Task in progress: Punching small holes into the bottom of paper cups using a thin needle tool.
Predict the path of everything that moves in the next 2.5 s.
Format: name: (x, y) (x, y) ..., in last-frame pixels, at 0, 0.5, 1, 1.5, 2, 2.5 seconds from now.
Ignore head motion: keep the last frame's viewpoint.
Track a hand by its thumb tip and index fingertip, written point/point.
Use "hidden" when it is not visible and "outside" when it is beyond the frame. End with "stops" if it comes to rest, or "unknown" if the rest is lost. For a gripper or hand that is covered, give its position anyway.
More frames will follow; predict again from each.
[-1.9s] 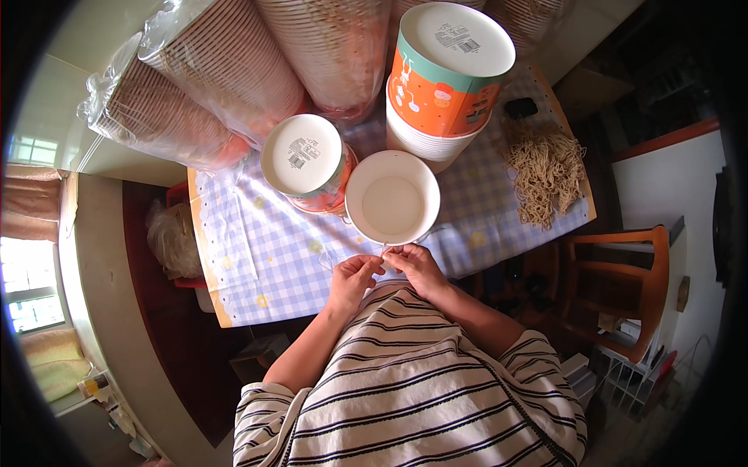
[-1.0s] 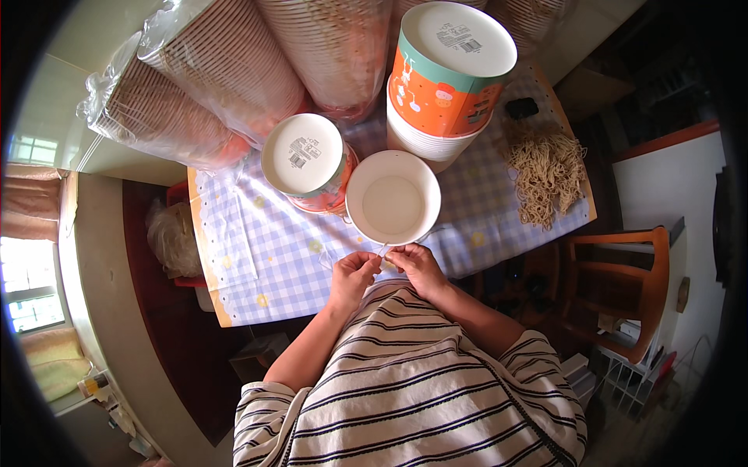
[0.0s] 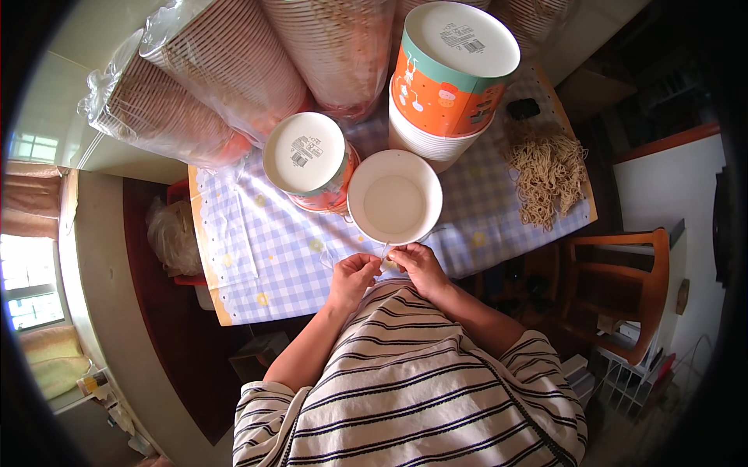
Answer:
left hand: (377, 260)/(378, 262) (379, 261)/(382, 264) (377, 267)/(380, 268) (379, 271)/(381, 271) (382, 276)/(381, 276) (383, 284)/(382, 282)
right hand: (391, 252)/(387, 253) (391, 252)/(389, 252) (392, 256)/(386, 258) (384, 268)/(382, 266) (386, 259)/(385, 259) (394, 245)/(391, 247)

